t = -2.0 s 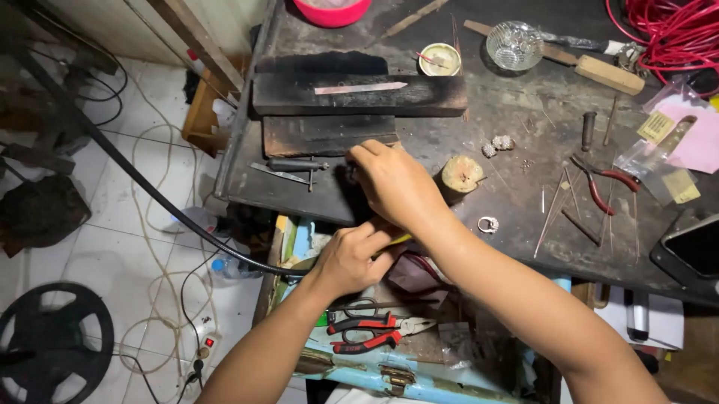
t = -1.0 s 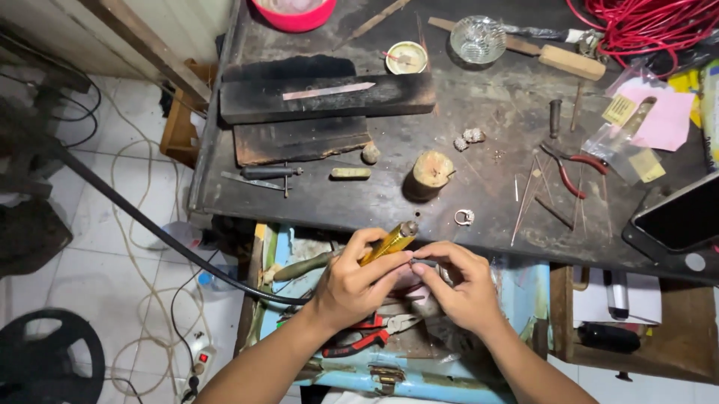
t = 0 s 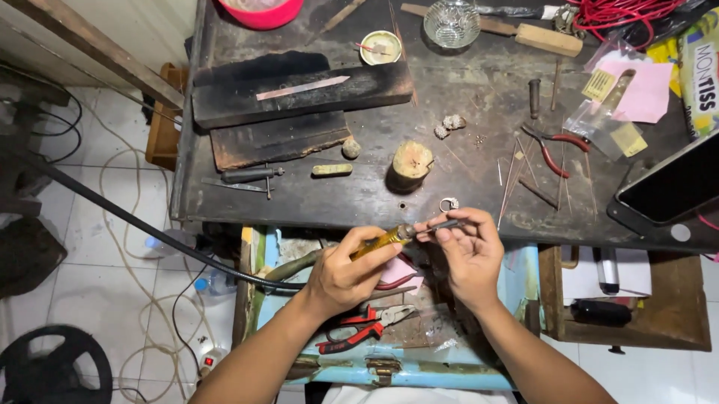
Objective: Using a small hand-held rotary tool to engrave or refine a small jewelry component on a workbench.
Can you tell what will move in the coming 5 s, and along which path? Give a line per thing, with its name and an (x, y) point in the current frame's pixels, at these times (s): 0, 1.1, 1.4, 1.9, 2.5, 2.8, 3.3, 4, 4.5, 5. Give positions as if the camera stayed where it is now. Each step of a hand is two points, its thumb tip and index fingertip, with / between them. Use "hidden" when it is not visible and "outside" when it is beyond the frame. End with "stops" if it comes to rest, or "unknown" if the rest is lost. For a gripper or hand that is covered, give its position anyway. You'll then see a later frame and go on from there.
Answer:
dark cylindrical sanding bit: (445, 224) (438, 227) (438, 227) (437, 228) (433, 231) stops
left hand: (384, 258)/(395, 254) (389, 258)/(406, 243) (389, 259)/(407, 242) (388, 259)/(408, 242) (387, 259)/(406, 242) stops
right hand: (444, 229)/(454, 213) (436, 232)/(444, 213) (434, 232)/(442, 213) (432, 235)/(439, 215) (431, 237)/(436, 218) (431, 238)/(435, 216) (439, 232)/(435, 220) (437, 234)/(435, 217) stops

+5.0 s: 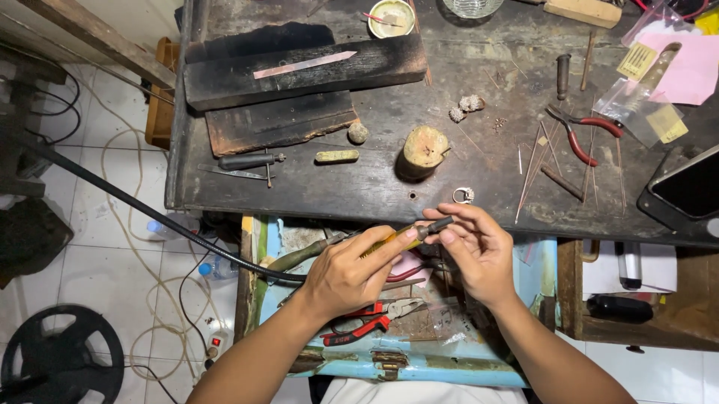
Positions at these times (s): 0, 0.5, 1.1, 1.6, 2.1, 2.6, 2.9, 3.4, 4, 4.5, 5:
yellow rotary tool handpiece: (384, 244) (384, 244) (385, 245) (385, 246) (388, 247) (394, 259) (399, 264) (411, 270) (419, 273) (412, 258) (413, 256)
dark cylindrical sanding bit: (439, 224) (441, 225) (442, 226) (443, 230) (443, 229) (449, 238) (450, 241) (455, 252) (458, 249) (445, 230) (445, 227)
left hand: (395, 253)/(412, 236) (395, 255)/(412, 237) (397, 255)/(414, 238) (398, 258)/(417, 239) (394, 260)/(415, 239) (401, 267)/(420, 244) (402, 270)/(421, 244) (405, 274)/(419, 255) (412, 282)/(424, 256) (404, 269)/(416, 240) (403, 267)/(417, 237)
right hand: (445, 231)/(444, 207) (447, 231)/(442, 212) (445, 230)/(440, 213) (447, 224)/(439, 219) (437, 234)/(439, 216) (436, 243)/(447, 232) (436, 249)/(449, 236) (440, 260)/(453, 252) (444, 257)/(452, 247) (447, 245)/(446, 218) (447, 243)/(443, 218)

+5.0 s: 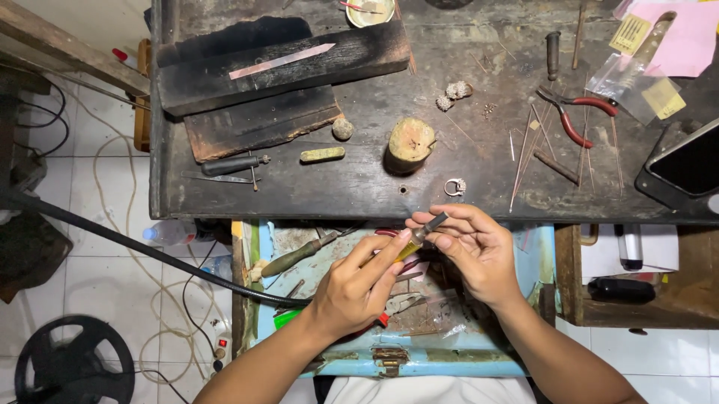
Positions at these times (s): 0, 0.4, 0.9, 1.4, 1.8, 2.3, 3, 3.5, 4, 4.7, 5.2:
yellow rotary tool handpiece: (403, 254) (403, 253) (402, 252) (402, 252) (402, 253) (399, 248) (402, 248) (416, 251) (417, 260) (434, 254) (436, 252)
dark cylindrical sanding bit: (436, 221) (436, 221) (435, 221) (436, 220) (435, 221) (432, 215) (461, 222) (480, 223) (474, 231) (461, 237) (453, 235)
black-handled chuck key: (233, 165) (233, 165) (233, 165) (233, 165) (233, 165) (233, 165) (233, 165) (243, 164) (412, 250) hidden hidden
left hand: (394, 265)/(405, 234) (395, 264)/(404, 233) (395, 264)/(404, 233) (395, 263)/(404, 232) (394, 264)/(404, 234) (392, 259)/(402, 232) (321, 206)/(329, 189) (218, 187)/(232, 162) (406, 272)/(413, 242) (411, 284)/(421, 267) (424, 302)/(458, 276)
right hand: (438, 238)/(433, 212) (438, 236)/(434, 212) (438, 236)/(433, 212) (439, 236)/(432, 212) (434, 237)/(431, 210) (411, 246)/(404, 216) (437, 241)/(430, 219) (456, 247)/(447, 221) (452, 256)/(447, 232) (436, 259)/(438, 235) (432, 265)/(426, 244)

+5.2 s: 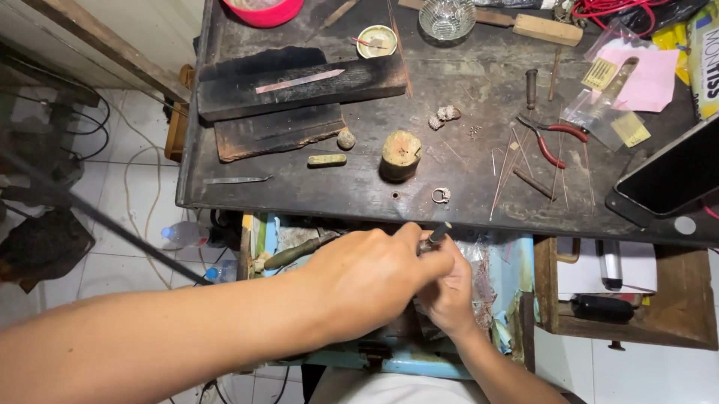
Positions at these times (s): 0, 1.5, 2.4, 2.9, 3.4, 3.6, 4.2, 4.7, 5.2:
yellow rotary tool handpiece: (424, 248) (415, 259) (415, 269) (415, 271) (415, 271) (415, 271) hidden hidden hidden
left hand: (406, 281)/(437, 261) (399, 264)/(404, 256) (417, 260)/(398, 255) (398, 268)/(403, 260) (396, 271)/(400, 263) (396, 270)/(404, 262) (385, 287)/(403, 269) (388, 278)/(392, 274) (394, 270)/(394, 272)
right hand: (419, 258)/(416, 242) (417, 264)/(430, 264) (436, 261)/(425, 244) (428, 266)/(438, 260) (425, 266)/(437, 266) (424, 267)/(434, 266) (421, 268)/(427, 264) (413, 268)/(413, 281) (411, 265)/(406, 271)

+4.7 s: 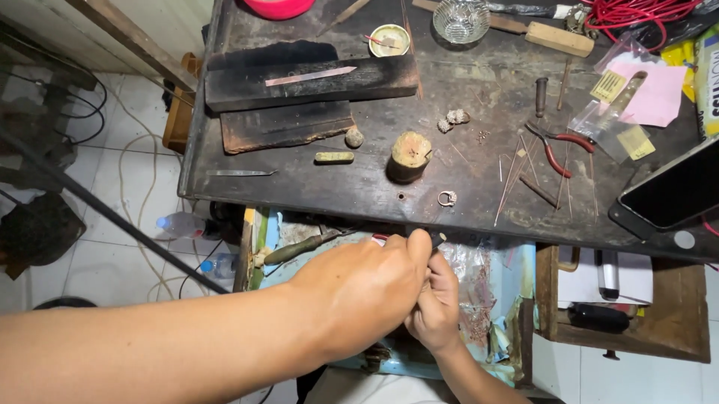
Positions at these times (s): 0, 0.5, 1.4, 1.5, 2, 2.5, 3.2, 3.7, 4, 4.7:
yellow rotary tool handpiece: hidden hidden (414, 254) (404, 251) (371, 214) (373, 216) stops
dark cylindrical sanding bit: (437, 239) (437, 240) (461, 224) (453, 217) (412, 187) (412, 190) (414, 193) stops
left hand: (396, 279)/(400, 276) (402, 272)/(401, 273) (400, 253)/(393, 211) (411, 268)/(409, 222) (376, 223)/(378, 200) (378, 225)/(381, 204) (377, 227)/(380, 209) stops
right hand: (418, 271)/(416, 284) (416, 267)/(410, 273) (444, 237)/(429, 220) (431, 235)/(420, 211) (450, 206)/(460, 187) (449, 205)/(452, 193) (453, 207)/(462, 202) (451, 209)/(460, 204) stops

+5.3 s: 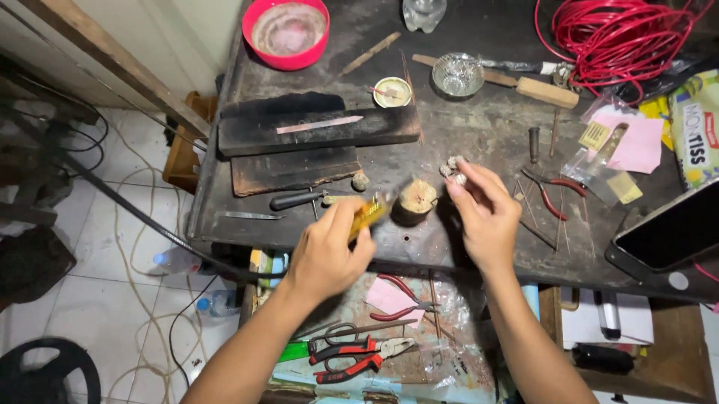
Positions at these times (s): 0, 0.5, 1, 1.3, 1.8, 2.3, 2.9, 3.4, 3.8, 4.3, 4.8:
yellow rotary tool handpiece: (364, 218) (372, 194) (376, 198) stops
dark cylindrical sanding bit: (400, 189) (402, 168) (409, 174) (411, 178) stops
silver ring: (457, 177) (428, 162) (426, 167) stops
left hand: (367, 231)/(366, 208) (379, 203)/(372, 180) (381, 207)/(377, 183) (382, 209)/(380, 185) (383, 208)/(379, 183) (381, 209)/(377, 186) stops
right hand: (453, 184)/(463, 163) (428, 174)/(436, 158) (425, 177)/(433, 173) (423, 177)/(431, 175) (424, 174)/(431, 174) (423, 176)/(431, 176) stops

